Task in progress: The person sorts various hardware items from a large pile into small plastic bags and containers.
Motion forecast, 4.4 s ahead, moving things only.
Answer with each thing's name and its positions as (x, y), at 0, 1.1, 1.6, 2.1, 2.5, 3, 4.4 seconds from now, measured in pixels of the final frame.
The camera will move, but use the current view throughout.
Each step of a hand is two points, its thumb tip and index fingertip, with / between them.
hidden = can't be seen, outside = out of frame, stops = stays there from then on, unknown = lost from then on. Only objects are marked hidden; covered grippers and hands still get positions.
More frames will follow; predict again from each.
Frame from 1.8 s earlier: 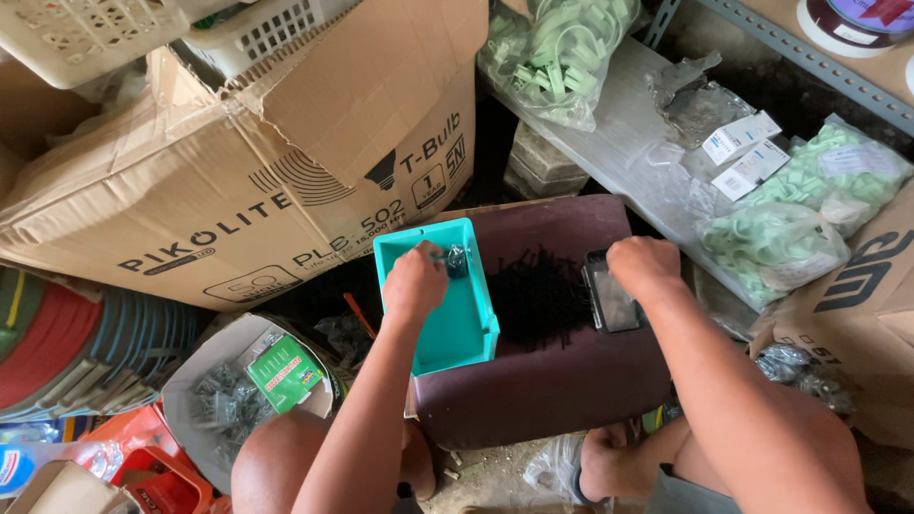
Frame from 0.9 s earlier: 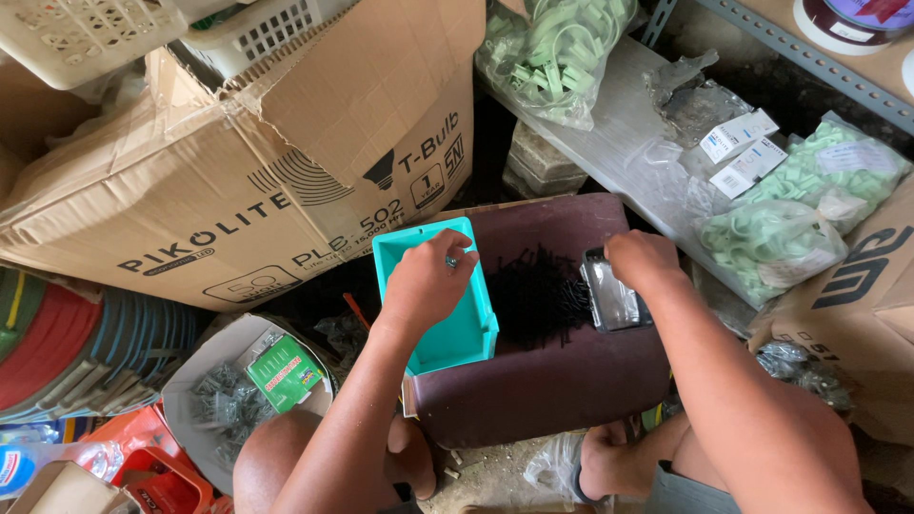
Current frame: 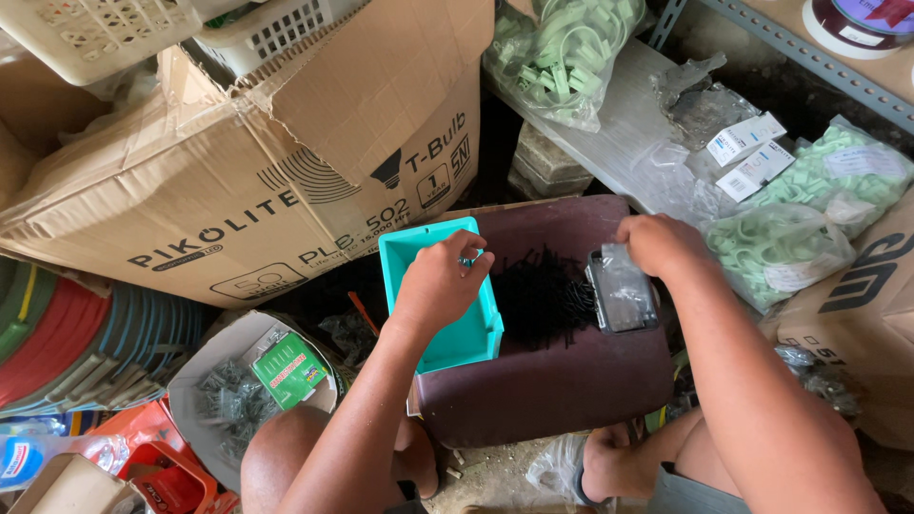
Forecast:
small clear plastic bag: (623, 278) (581, 208) (510, 266) (512, 258) (509, 257) (508, 251) (521, 261)
left hand: (487, 259)/(482, 248) (500, 259)/(490, 239) (527, 272)/(518, 267) (515, 242)/(525, 259) (517, 249)/(518, 251) (506, 233)/(515, 255) (521, 255)/(517, 255)
right hand: (635, 242)/(621, 245) (605, 212)/(603, 201) (525, 258)/(525, 248) (548, 286)/(548, 284) (536, 287)/(529, 284) (544, 289)/(546, 299) (553, 219)/(547, 208)

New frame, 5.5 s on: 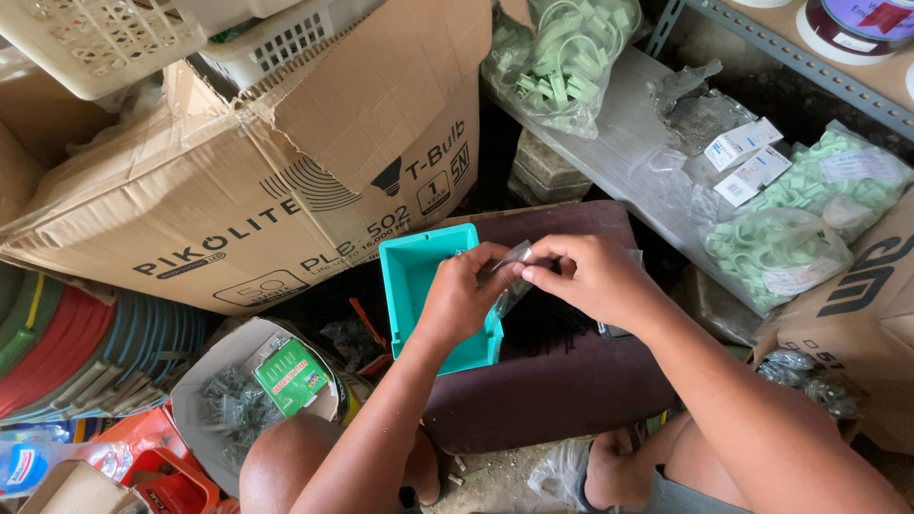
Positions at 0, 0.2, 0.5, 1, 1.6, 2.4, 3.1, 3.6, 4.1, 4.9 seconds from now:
small clear plastic bag: (511, 276) (512, 271) (515, 243) (515, 244) (507, 242) (493, 238) (491, 237) (500, 240) (509, 257) (514, 255)
left hand: (521, 270)/(516, 265) (520, 260)/(514, 253) (493, 238)/(515, 235) (489, 237)/(507, 231) (484, 233)/(499, 227) (451, 220)/(485, 224) (450, 219)/(480, 225) (459, 223)/(482, 228) (484, 236)/(503, 243) (490, 241)/(507, 243)
right hand: (533, 272)/(525, 264) (534, 263)/(536, 259) (544, 244)/(545, 237) (535, 262)/(534, 251) (547, 240)/(535, 231) (538, 310)/(529, 300) (536, 250)/(536, 240) (567, 223)/(561, 206) (527, 264)/(517, 247) (525, 275)/(520, 267)

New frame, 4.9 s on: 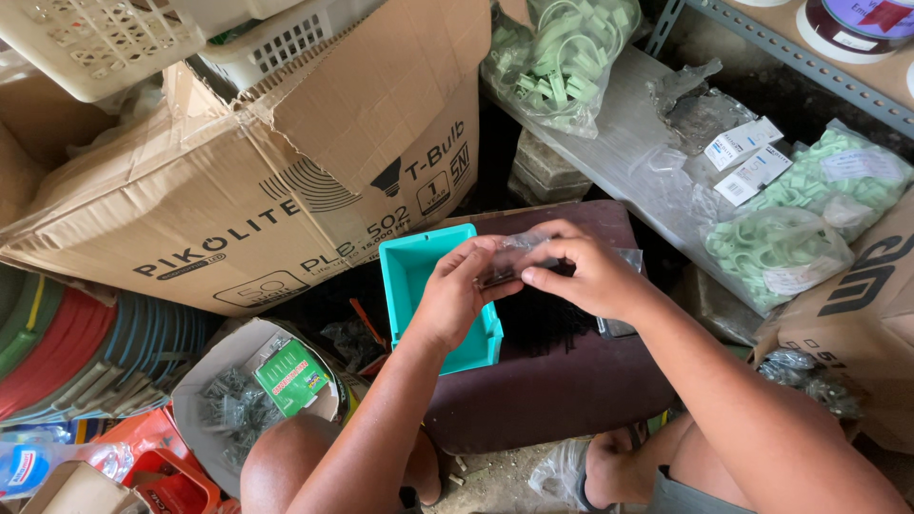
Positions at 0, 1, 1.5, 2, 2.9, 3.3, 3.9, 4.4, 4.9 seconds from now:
small clear plastic bag: (514, 256) (494, 238) (490, 239) (490, 239) (500, 241) (503, 247) (512, 251) (506, 249) (501, 240)
black screw: hidden hidden hidden (551, 282) (545, 209) hidden hidden hidden hidden
left hand: (491, 242)/(507, 243) (452, 217)/(480, 221) (447, 216)/(470, 227) (446, 215)/(469, 229) (457, 218)/(481, 232) (471, 223)/(498, 236) (478, 227)/(507, 236) (474, 227)/(499, 235) (455, 221)/(484, 227)
right hand: (525, 275)/(520, 267) (525, 325)/(526, 329) (528, 315)/(531, 317) (553, 285)/(546, 279) (562, 216)/(564, 200) (527, 249)/(513, 240) (525, 271)/(521, 257) (531, 253)/(526, 260) (538, 270)/(543, 278)

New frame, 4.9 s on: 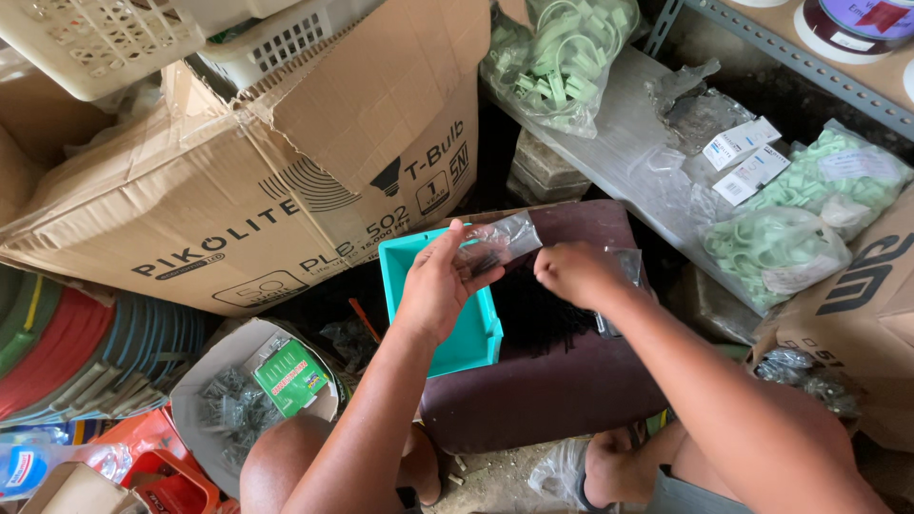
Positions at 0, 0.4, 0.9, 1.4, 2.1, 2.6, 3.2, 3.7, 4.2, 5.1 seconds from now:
left hand: (456, 221)/(485, 226) (455, 222)/(484, 228) (450, 219)/(477, 225) (454, 220)/(481, 229) (471, 227)/(497, 236) (478, 228)/(503, 234) (457, 219)/(479, 229) (458, 221)/(482, 231) (453, 220)/(477, 228) (465, 226)/(488, 231)
right hand: (538, 270)/(543, 278) (530, 299)/(525, 299) (527, 253)/(525, 242) (551, 223)/(539, 206) (522, 265)/(510, 242) (522, 271)/(517, 259) (543, 239)/(540, 239) (533, 293)/(533, 300) (528, 274)/(529, 274) (534, 241)/(522, 227)

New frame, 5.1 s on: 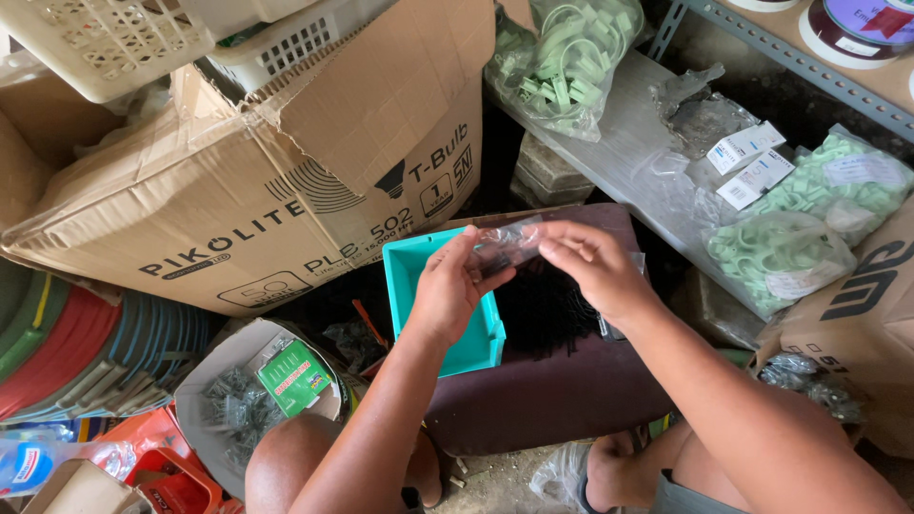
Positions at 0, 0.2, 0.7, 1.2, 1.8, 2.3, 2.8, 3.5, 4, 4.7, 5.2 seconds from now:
black screw: hidden hidden hidden hidden hidden hidden (545, 251) (553, 229) hidden hidden hidden
right hand: (539, 243)/(527, 229) (518, 259)/(505, 237) (536, 258)/(536, 243) (535, 260)/(534, 255) (525, 289)/(534, 298) (535, 301)/(531, 296) (537, 258)/(538, 249) (565, 234)/(566, 214) (521, 258)/(513, 239) (525, 274)/(520, 260) (554, 233)/(546, 226)

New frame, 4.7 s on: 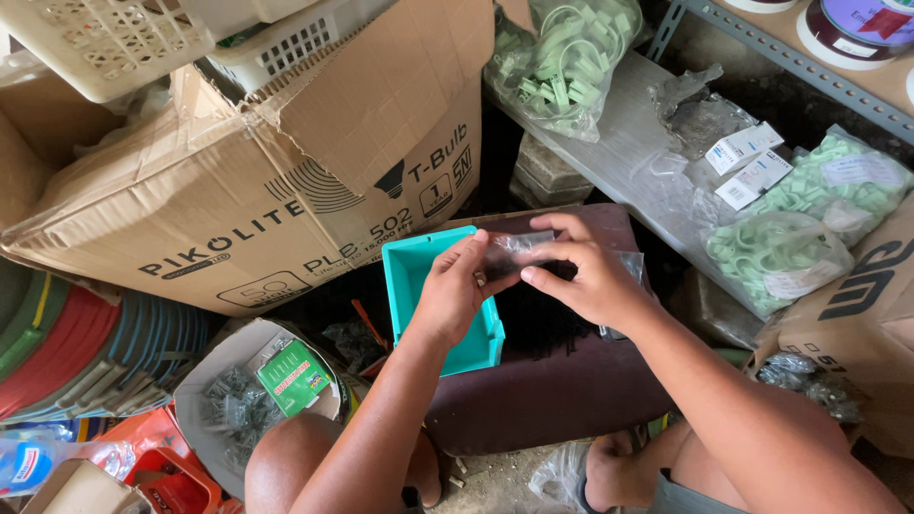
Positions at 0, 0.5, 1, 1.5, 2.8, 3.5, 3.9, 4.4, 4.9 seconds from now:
small clear plastic bag: (517, 251) (502, 240) (502, 240) (501, 240) (510, 248) (508, 246) (503, 238) (508, 241) (514, 260)
left hand: (484, 229)/(503, 239) (463, 222)/(484, 229) (461, 222)/(484, 227) (458, 222)/(481, 225) (475, 230)/(494, 234) (471, 229)/(493, 233) (459, 222)/(482, 222) (461, 224)/(484, 225) (475, 233)/(498, 239)
right hand: (523, 273)/(519, 259) (552, 232)/(545, 226) (568, 282)/(570, 291) (566, 289)/(544, 276) (517, 256)/(512, 239) (531, 252)/(533, 241) (530, 269)/(530, 270) (529, 300)/(524, 295) (535, 290)/(540, 305)

